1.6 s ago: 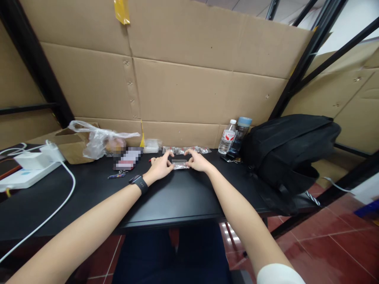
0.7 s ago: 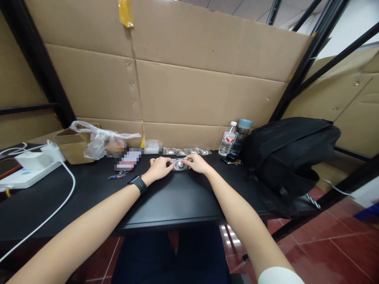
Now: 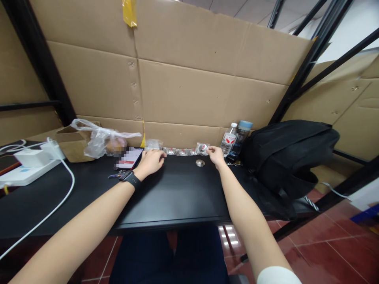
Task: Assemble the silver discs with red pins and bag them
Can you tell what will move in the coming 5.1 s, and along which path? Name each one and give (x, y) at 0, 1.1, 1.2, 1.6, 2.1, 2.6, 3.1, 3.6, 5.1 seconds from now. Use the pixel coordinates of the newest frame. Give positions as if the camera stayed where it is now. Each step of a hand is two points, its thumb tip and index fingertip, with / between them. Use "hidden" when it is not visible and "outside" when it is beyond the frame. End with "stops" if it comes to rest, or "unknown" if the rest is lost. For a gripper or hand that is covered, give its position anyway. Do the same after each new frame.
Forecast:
silver disc: (200, 163) (200, 163) (200, 163) (200, 162) (201, 160) (202, 157) (184, 156) stops
left hand: (163, 159)/(165, 158) (160, 160)/(161, 159) (160, 160)/(162, 159) (160, 161)/(161, 160) (162, 165)/(162, 166) (165, 157)/(165, 159) (172, 159)/(172, 159) (176, 160)/(176, 160) (174, 156)/(175, 157)
right hand: (206, 150)/(206, 150) (197, 157)/(202, 154) (197, 157)/(202, 155) (198, 161)/(199, 158) (200, 167)/(198, 160) (199, 161)/(199, 155) (178, 163)/(180, 153) (177, 164)/(178, 153) (177, 158)/(178, 160)

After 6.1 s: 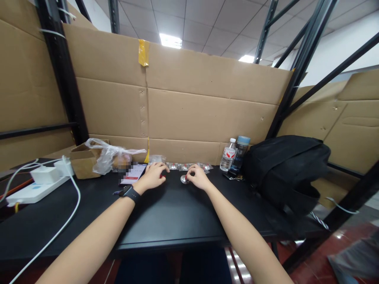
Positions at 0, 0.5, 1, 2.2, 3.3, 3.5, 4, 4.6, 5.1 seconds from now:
silver disc: hidden (202, 177) (204, 174) (183, 172) (184, 171) (183, 171) (185, 172) (183, 172) (180, 178)
left hand: (165, 177)/(169, 173) (161, 183)/(160, 183) (169, 186)/(168, 188) (176, 173)/(176, 168) (177, 171)/(176, 169) (177, 171)/(176, 170) (176, 172)/(177, 171) (177, 172)/(177, 172) (182, 182)/(182, 179)
right hand: (188, 176)/(187, 178) (203, 183)/(199, 174) (203, 182)/(200, 174) (178, 181)/(179, 169) (179, 178)/(182, 168) (179, 178)/(181, 170) (179, 179)/(182, 172) (181, 176)/(181, 175) (181, 177)/(181, 178)

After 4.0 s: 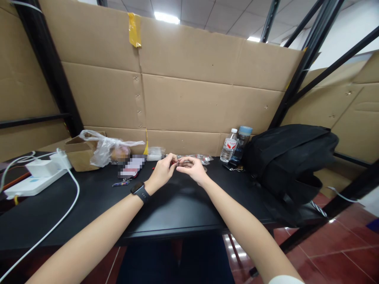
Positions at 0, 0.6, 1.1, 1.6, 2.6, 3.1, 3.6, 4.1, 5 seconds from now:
silver disc: hidden hidden hidden (189, 171) (183, 168) (183, 169) (191, 166) (197, 161) hidden
silver disc: (184, 163) (183, 164) (180, 169) (178, 179) (179, 168) (181, 169) (190, 166) (196, 161) hidden
left hand: (176, 163)/(177, 163) (176, 164)/(177, 163) (182, 173)/(182, 170) (177, 177)/(179, 176) (179, 167)/(178, 167) (180, 170)/(179, 170) (158, 164)/(157, 161) (176, 171)/(183, 163) (184, 190)/(189, 184)
right hand: (179, 171)/(181, 164) (180, 167)/(180, 166) (181, 169)/(181, 170) (192, 166)/(189, 163) (179, 166)/(181, 165) (180, 175)/(179, 165) (187, 173)/(186, 162) (193, 168)/(192, 159) (194, 186)/(195, 178)

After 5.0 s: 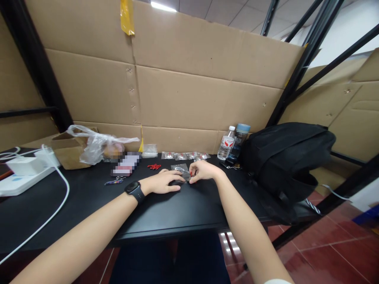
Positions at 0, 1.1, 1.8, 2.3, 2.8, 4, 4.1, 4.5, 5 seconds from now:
small clear plastic bag: (181, 171) (182, 174) (180, 172) (180, 170) (179, 171) (175, 153) (176, 155) stops
left hand: (181, 188)/(186, 183) (176, 191)/(185, 183) (174, 175)/(178, 170) (174, 172)/(175, 163) (173, 174)/(177, 171) (156, 169)/(158, 165) (157, 169)/(158, 166) (158, 167)/(157, 163) (162, 175)/(163, 174)
right hand: (191, 185)/(192, 176) (183, 172)/(185, 166) (186, 177)/(184, 171) (187, 174)/(182, 165) (184, 173)/(181, 172) (179, 155)/(180, 150) (180, 155)/(181, 151) (197, 168)/(194, 162) (199, 173)/(197, 168)

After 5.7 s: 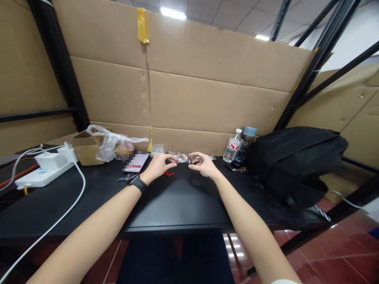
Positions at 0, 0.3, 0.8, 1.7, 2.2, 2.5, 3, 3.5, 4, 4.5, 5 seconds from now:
silver disc: (192, 160) (185, 161) (186, 162) (185, 163) (185, 162) (187, 176) (190, 179) stops
red pin: (175, 162) (177, 161) (179, 162) (182, 165) (184, 166) (188, 173) (190, 176) stops
silver disc: hidden hidden hidden hidden hidden hidden (204, 171) (204, 167) (188, 160) stops
red pin: hidden hidden hidden hidden hidden hidden hidden (171, 172) (177, 159) (179, 160) (181, 161)
left hand: (177, 165)/(177, 163) (179, 163)/(180, 163) (180, 163)/(181, 164) (184, 175)/(184, 159) (184, 173)/(183, 165) (179, 183)/(181, 168) (168, 171)/(171, 172) (172, 172)/(172, 172) (179, 161)/(179, 160) (179, 161)/(180, 162) (180, 162)/(181, 164)
right hand: (190, 167)/(189, 157) (181, 169)/(182, 159) (181, 167)/(184, 164) (185, 166)/(185, 167) (188, 166)/(188, 167) (189, 171)/(189, 172) (205, 178)/(200, 168) (204, 174)/(200, 168) (183, 167)/(184, 156) (181, 167)/(182, 156) (181, 166)/(185, 162)

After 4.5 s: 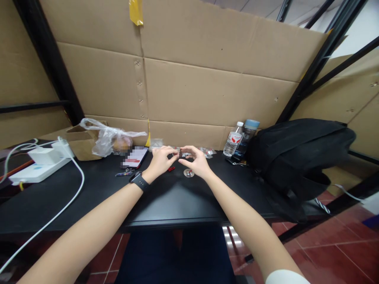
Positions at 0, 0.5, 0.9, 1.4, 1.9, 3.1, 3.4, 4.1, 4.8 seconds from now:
silver disc: (189, 173) (189, 173) (189, 173) (189, 173) (187, 170) (190, 157) (195, 155) (203, 150) (203, 153)
silver disc: (185, 155) (187, 156) (185, 155) (182, 159) (181, 164) (188, 157) (192, 155) (200, 150) (200, 153)
small clear plastic bag: hidden hidden hidden hidden hidden hidden hidden (184, 160) (190, 172)
left hand: (178, 156)/(179, 156) (179, 157)/(180, 158) (180, 158)/(180, 160) (183, 166)/(183, 165) (179, 163)/(180, 164) (166, 159)/(166, 155) (157, 157)/(157, 151) (180, 161)/(182, 156) (186, 173)/(192, 164)
right hand: (180, 161)/(182, 150) (180, 161)/(184, 156) (184, 157)/(184, 159) (184, 161)/(185, 163) (189, 168)/(190, 169) (184, 162)/(184, 154) (188, 159)/(188, 151) (198, 153)/(199, 145) (197, 159)/(196, 151)

